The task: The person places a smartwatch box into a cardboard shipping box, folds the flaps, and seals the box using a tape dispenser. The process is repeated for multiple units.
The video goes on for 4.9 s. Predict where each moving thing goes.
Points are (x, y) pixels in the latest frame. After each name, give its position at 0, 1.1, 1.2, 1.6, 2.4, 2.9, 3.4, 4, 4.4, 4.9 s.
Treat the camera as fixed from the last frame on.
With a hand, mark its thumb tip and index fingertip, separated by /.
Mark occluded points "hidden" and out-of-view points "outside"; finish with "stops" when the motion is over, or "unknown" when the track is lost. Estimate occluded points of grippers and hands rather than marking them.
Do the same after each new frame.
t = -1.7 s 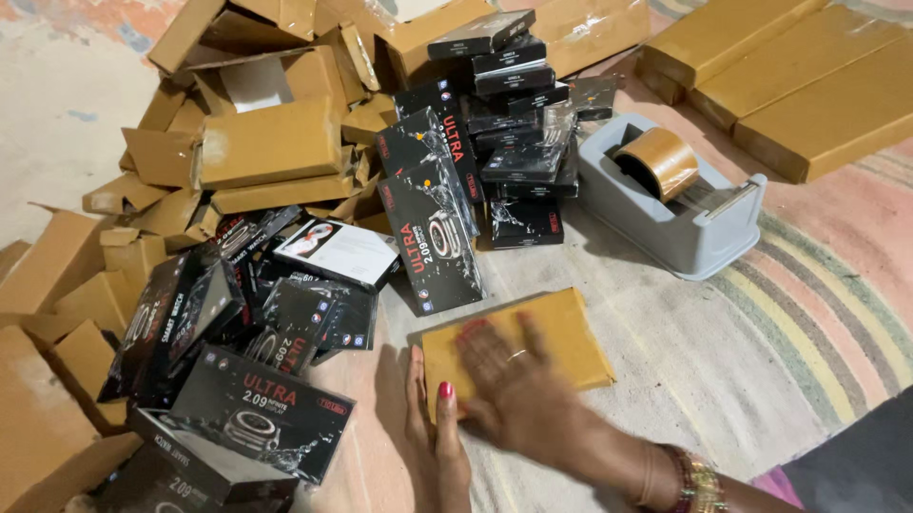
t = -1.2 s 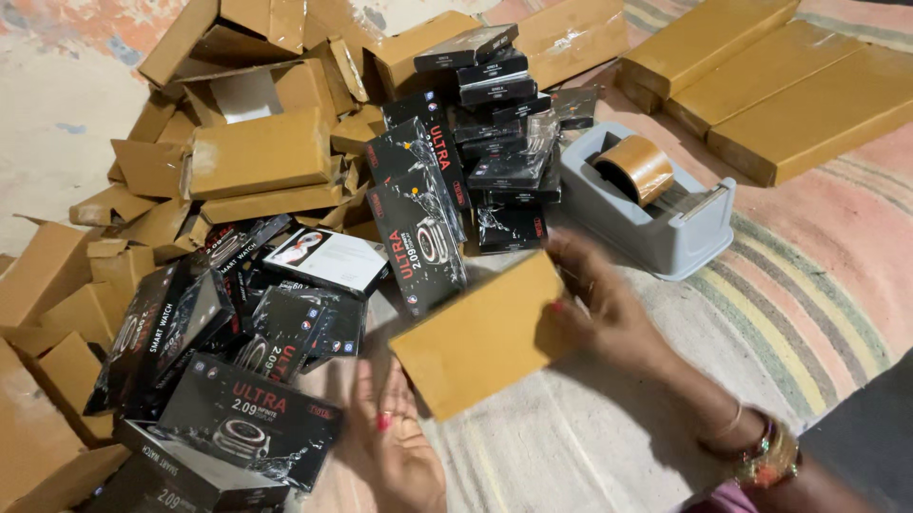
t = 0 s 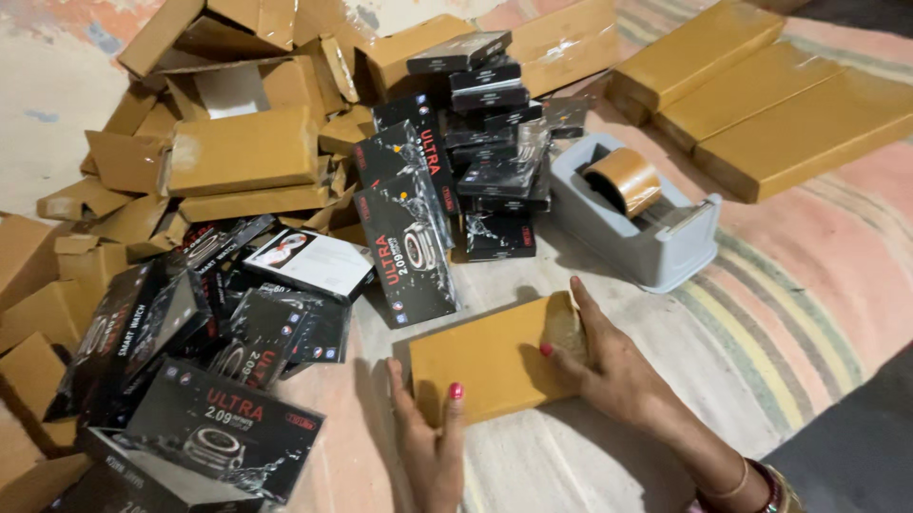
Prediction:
sealed flat brown cardboard box: (494, 359) (740, 116) (765, 91) stops
black smartwatch box with white back: (409, 256) (409, 256) (409, 256) (417, 266) (412, 309) (444, 274) (500, 213) (540, 180) (551, 169) (554, 170)
flat brown cardboard box with end flap: (242, 151) (242, 151) (242, 151) (242, 151) (242, 151) (242, 151) (246, 145) (245, 201) (426, 371) (441, 352)
left hand: (452, 390)/(391, 363) (410, 332)/(381, 317) (405, 335)/(378, 322) (416, 336)/(382, 320) (447, 373)/(395, 304) (375, 235)/(315, 212) (340, 173)/(279, 125) (147, 282)/(159, 266) (369, 401)/(328, 383) (423, 392)/(426, 327)

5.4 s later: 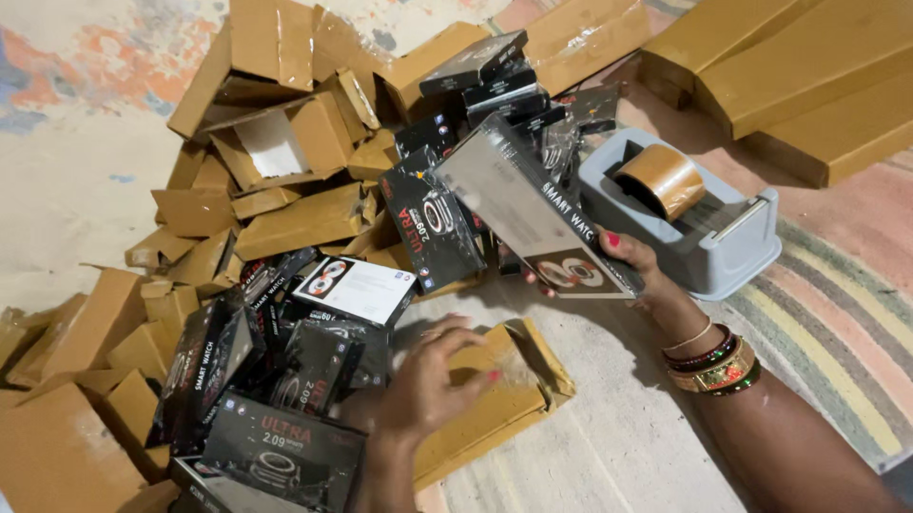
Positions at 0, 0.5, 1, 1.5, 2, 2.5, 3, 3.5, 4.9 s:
black smartwatch box with white back: (536, 211) (505, 289) (551, 299) (607, 309) (626, 327) (577, 338) (522, 376) (521, 387) hidden
flat brown cardboard box with end flap: (464, 402) (466, 404) (459, 411) (464, 417) (463, 418) (456, 418) (434, 423) (433, 426) (440, 432)
left hand: (488, 378)/(478, 342) (544, 380)/(526, 353) (532, 360)/(518, 336) (567, 392)/(519, 346) (575, 413)/(510, 323) (570, 436)/(505, 317) (524, 460)/(498, 326) (531, 443)/(500, 323) (556, 433)/(528, 351)
right hand: (606, 245)/(535, 235) (543, 335)/(505, 255) (594, 332)/(618, 277) (684, 286)/(697, 249) (680, 288)/(687, 238) (602, 291)/(613, 253) (574, 339)/(570, 312) (552, 377)/(537, 368) (558, 356)/(572, 325)

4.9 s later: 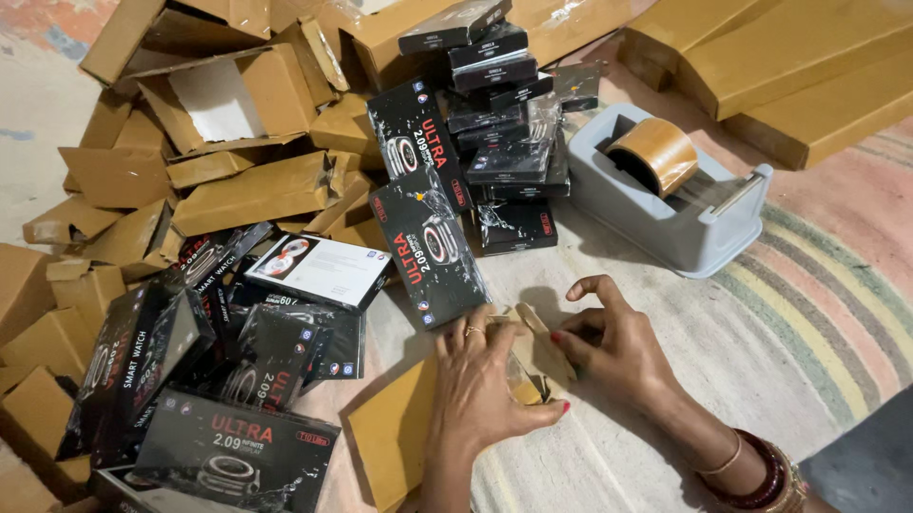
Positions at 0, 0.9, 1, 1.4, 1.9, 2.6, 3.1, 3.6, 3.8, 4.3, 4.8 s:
flat brown cardboard box with end flap: (442, 416) (452, 406) (455, 401) (507, 384) stops
left hand: (553, 412)/(522, 330) (526, 346)/(542, 321) (532, 346)/(553, 317) (587, 306)/(591, 289) (583, 310)/(586, 292) (578, 306)/(592, 285) (583, 300)/(588, 294) (594, 301)/(593, 293) (594, 302)/(587, 295) (591, 302)/(586, 295) (580, 300)/(589, 295)
right hand: (556, 333)/(569, 302) (574, 365)/(586, 323) (566, 384)/(579, 337) (607, 311)/(607, 306) (637, 294)/(644, 273) (613, 323)/(606, 300) (648, 295)/(645, 288) (699, 167)/(715, 178) (713, 160)/(707, 162) (761, 196)/(761, 210) (776, 234)/(781, 226)

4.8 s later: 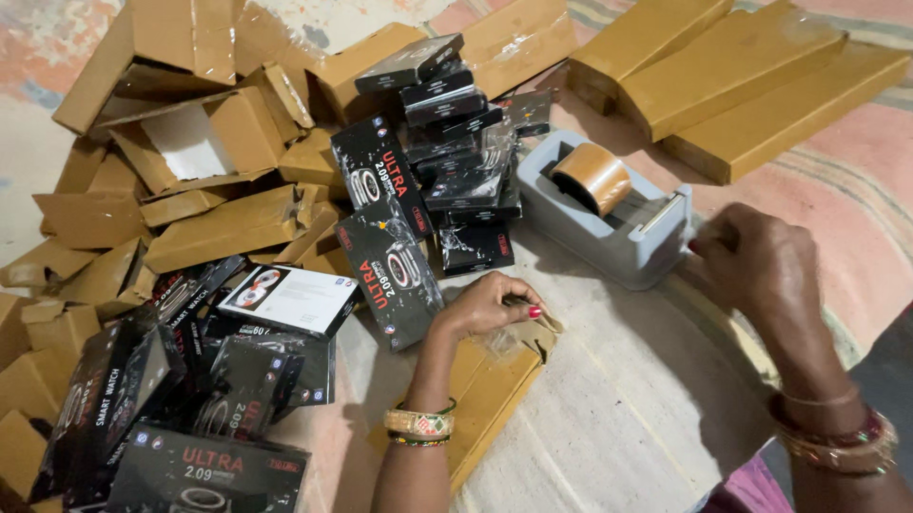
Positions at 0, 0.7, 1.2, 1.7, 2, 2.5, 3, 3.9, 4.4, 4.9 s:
left hand: (534, 316)/(543, 311) (511, 308)/(529, 293) (513, 314)/(528, 300) (525, 308)/(528, 291) (525, 316)/(525, 277) (530, 313)/(534, 301) (516, 311)/(525, 281) (510, 304)/(511, 261) (533, 409)/(458, 283) (541, 372)/(471, 287)
right hand: (696, 246)/(700, 238) (528, 319)/(512, 271) (548, 297)/(569, 250) (534, 324)/(541, 303) (538, 323)/(543, 307) (538, 322)/(554, 327) (535, 317)/(527, 292) (562, 324)/(568, 303) (546, 345)/(549, 300) (550, 351)/(547, 305)

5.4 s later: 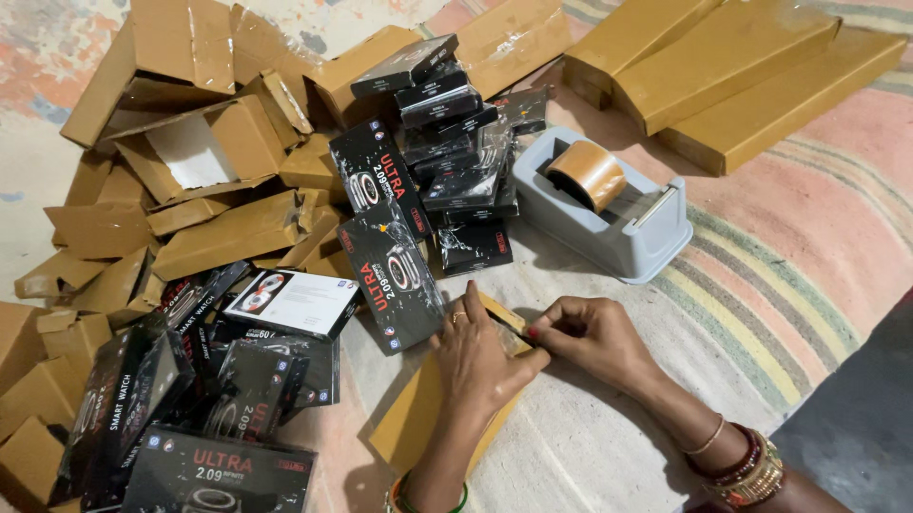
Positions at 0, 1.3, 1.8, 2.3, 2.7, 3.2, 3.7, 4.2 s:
left hand: (541, 360)/(465, 285) (542, 376)/(499, 304) (526, 382)/(510, 328) (526, 371)/(509, 334) (525, 373)/(508, 336) (527, 374)/(511, 333) (532, 383)/(505, 317) (518, 387)/(497, 316)
right hand: (540, 332)/(539, 332) (531, 317)/(519, 303) (546, 370)/(540, 314) (537, 356)/(535, 318) (599, 280)/(603, 256) (631, 184)/(632, 193) (672, 218)/(668, 225) (666, 229)/(677, 218)

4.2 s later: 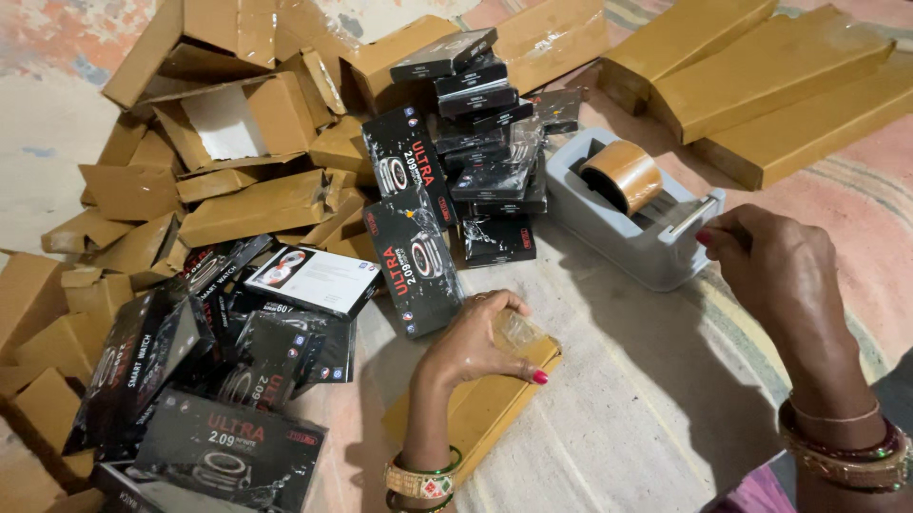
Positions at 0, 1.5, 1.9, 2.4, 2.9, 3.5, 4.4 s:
left hand: (544, 383)/(524, 310) (542, 383)/(516, 286) (521, 366)/(513, 285) (541, 383)/(514, 286) (544, 383)/(514, 286) (541, 387)/(509, 272) (428, 425)/(376, 412)
right hand: (710, 236)/(722, 226) (634, 287)/(626, 279) (514, 329)/(516, 316) (516, 322)/(521, 307) (522, 307)/(568, 262) (523, 338)/(511, 304) (521, 329)/(508, 298)

